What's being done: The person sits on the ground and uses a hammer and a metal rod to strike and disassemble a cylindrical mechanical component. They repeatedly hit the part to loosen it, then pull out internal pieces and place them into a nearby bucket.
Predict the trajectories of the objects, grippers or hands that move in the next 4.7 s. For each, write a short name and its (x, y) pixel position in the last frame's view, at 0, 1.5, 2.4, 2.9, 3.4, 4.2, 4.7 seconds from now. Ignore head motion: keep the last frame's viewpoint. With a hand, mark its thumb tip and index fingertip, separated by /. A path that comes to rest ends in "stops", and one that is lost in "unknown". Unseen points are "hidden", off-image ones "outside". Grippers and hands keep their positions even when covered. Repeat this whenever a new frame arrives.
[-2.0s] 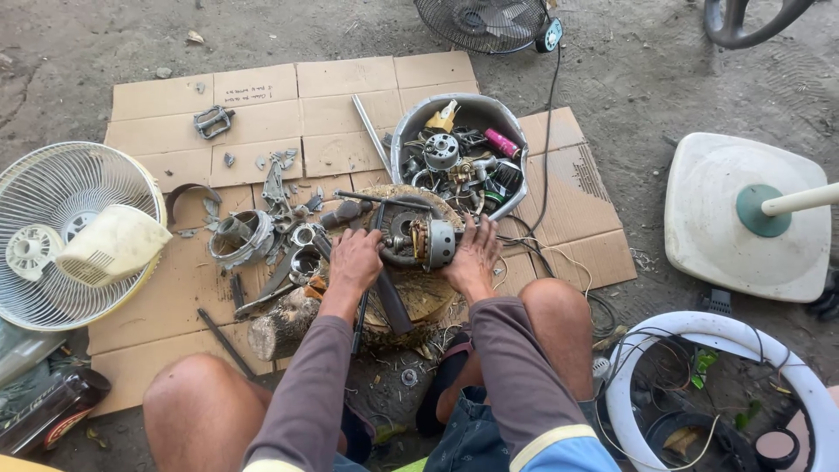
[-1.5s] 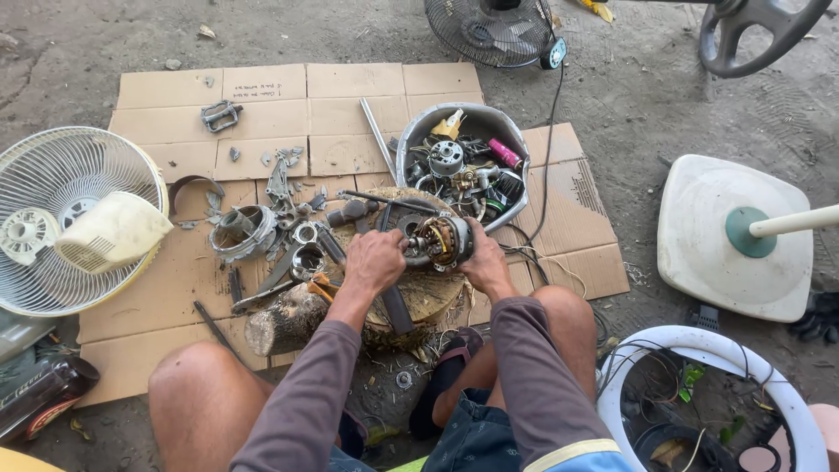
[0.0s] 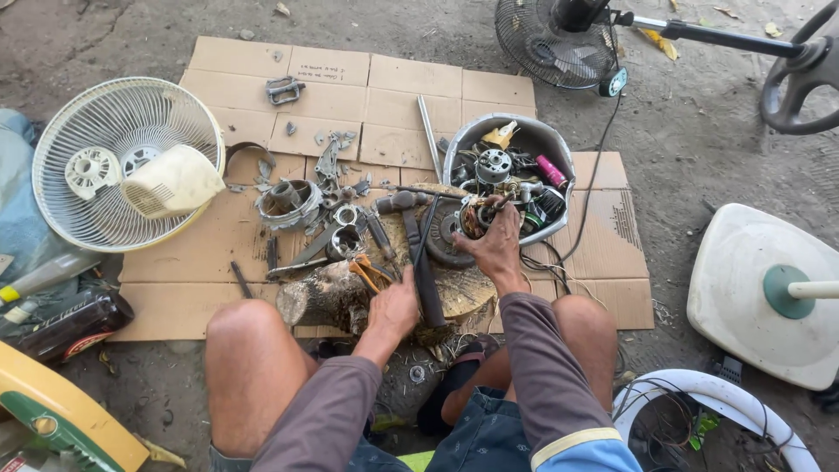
gray cylindrical fan motor: (480, 218) (524, 238) (511, 231) (494, 238) (464, 239) (466, 243) (466, 236)
black T-shaped metal rod: (422, 240) (430, 237) (431, 238) (429, 234) (425, 248) (420, 225) (442, 248)
left hand: (410, 300)/(407, 270) (428, 301)/(412, 272) (427, 301)/(414, 274) (420, 289)/(416, 281) (389, 263)/(384, 256) (421, 264)/(420, 261) (415, 324)/(421, 276)
right hand: (453, 235)/(485, 205) (562, 217)/(524, 200) (550, 206)/(516, 214) (525, 217)/(516, 236) (484, 213)/(518, 254) (472, 277)/(487, 213) (470, 267)/(479, 214)

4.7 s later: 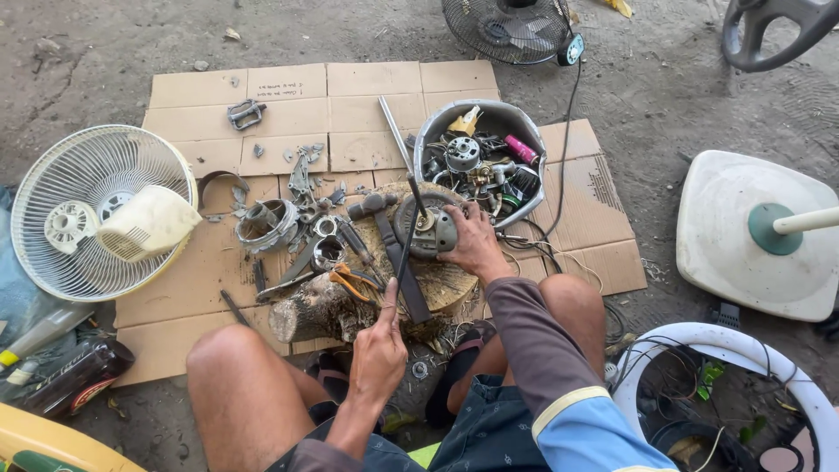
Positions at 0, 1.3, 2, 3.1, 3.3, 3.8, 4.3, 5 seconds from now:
black T-shaped metal rod: (406, 246) (397, 248) (378, 231) (404, 251) (412, 244) (402, 231) (398, 211) (404, 234)
left hand: (390, 325)/(388, 278) (385, 316)/(384, 279) (383, 314)/(366, 279) (402, 307)/(403, 293) (404, 280)/(413, 286) (400, 259)/(409, 261) (395, 257)/(403, 246) (406, 266)/(410, 261)

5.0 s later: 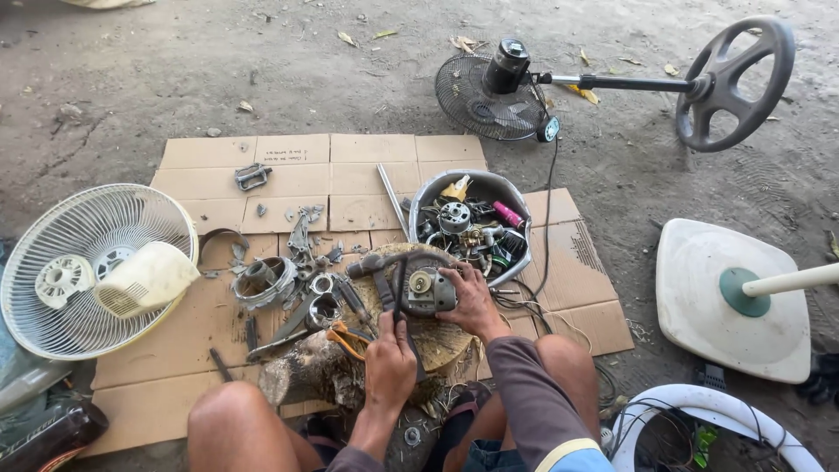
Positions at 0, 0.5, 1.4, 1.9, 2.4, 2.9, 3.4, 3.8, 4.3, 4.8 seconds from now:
black T-shaped metal rod: (399, 291) (393, 305) (393, 300) (373, 300) (389, 297) (416, 333) stops
dark-handled screwdriver: (357, 305) (357, 305) (357, 305) (357, 305) (357, 305) (348, 297) (366, 286) (382, 317) (369, 324) (358, 326)
left hand: (400, 323)/(404, 318) (398, 329)/(401, 329) (398, 324)/(403, 318) (390, 325)/(384, 318) (398, 320)/(391, 304) (359, 304)/(330, 281) (361, 284)/(343, 267) (382, 313)/(375, 311) stops

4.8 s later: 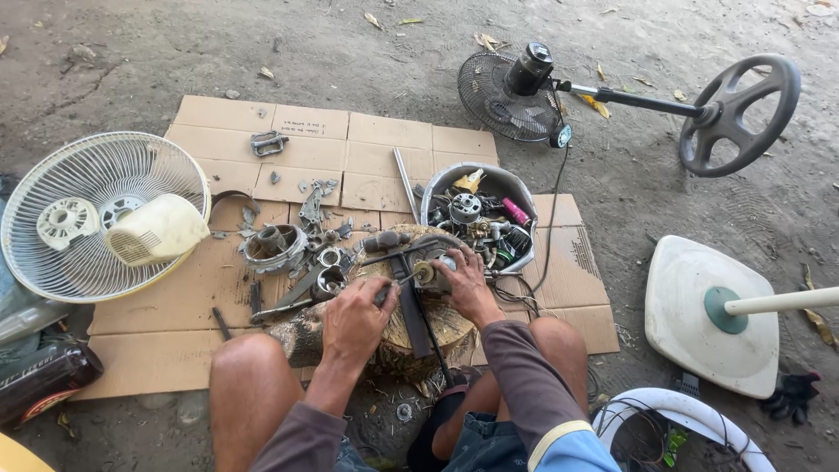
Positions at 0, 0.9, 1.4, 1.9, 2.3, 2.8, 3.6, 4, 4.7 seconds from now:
gray cylindrical fan motor: (433, 274) (433, 275) (433, 277) (428, 270) (427, 280) (428, 281) (428, 275) (428, 280) (419, 289)
dark-handled screwdriver: (388, 290) (397, 297) (397, 286) (396, 280) (399, 285) stops

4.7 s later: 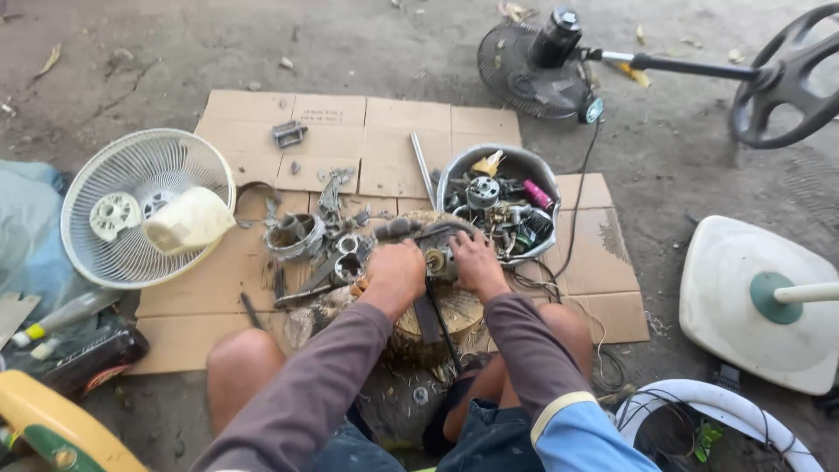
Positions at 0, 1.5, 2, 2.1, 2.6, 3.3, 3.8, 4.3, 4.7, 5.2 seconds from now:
gray cylindrical fan motor: (442, 262) (449, 256) (452, 251) (451, 250) (444, 254) (459, 257) (459, 254) stops
dark-handled screwdriver: (417, 265) (410, 262) (410, 254) (414, 252) (404, 249) (402, 261) (399, 271) (409, 274) stops
left hand: (409, 267)/(400, 258) (396, 278)/(391, 278) (386, 266)/(383, 269) (386, 261)/(382, 273) (364, 259)/(358, 273) (375, 264)/(372, 268) (402, 311)/(394, 290) (427, 306)/(407, 282) (376, 266)/(417, 245) (426, 297)/(422, 284)
right hand: (458, 284)/(454, 240) (463, 229)/(495, 226) (449, 238)/(480, 242) (446, 241)/(476, 238) (443, 242)/(475, 247) (457, 245)/(488, 247) (466, 238)/(493, 244) (470, 240)/(496, 247) stops

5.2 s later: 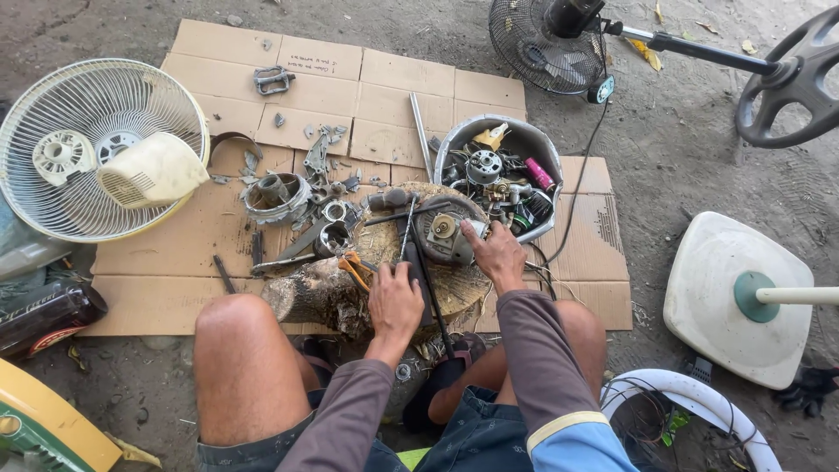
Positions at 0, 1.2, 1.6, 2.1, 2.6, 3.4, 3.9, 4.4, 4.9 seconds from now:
black T-shaped metal rod: (429, 281) (420, 270) (421, 263) (419, 254) (433, 239) (424, 260) (422, 255) (416, 255) (410, 244)
left hand: (413, 282)/(408, 268) (451, 322)/(428, 304) (458, 321)/(418, 288) (435, 285)/(435, 286) (406, 301)/(420, 297) (401, 317)/(407, 306) (402, 317)/(407, 300) (401, 316)/(402, 319) (400, 313)/(409, 314)

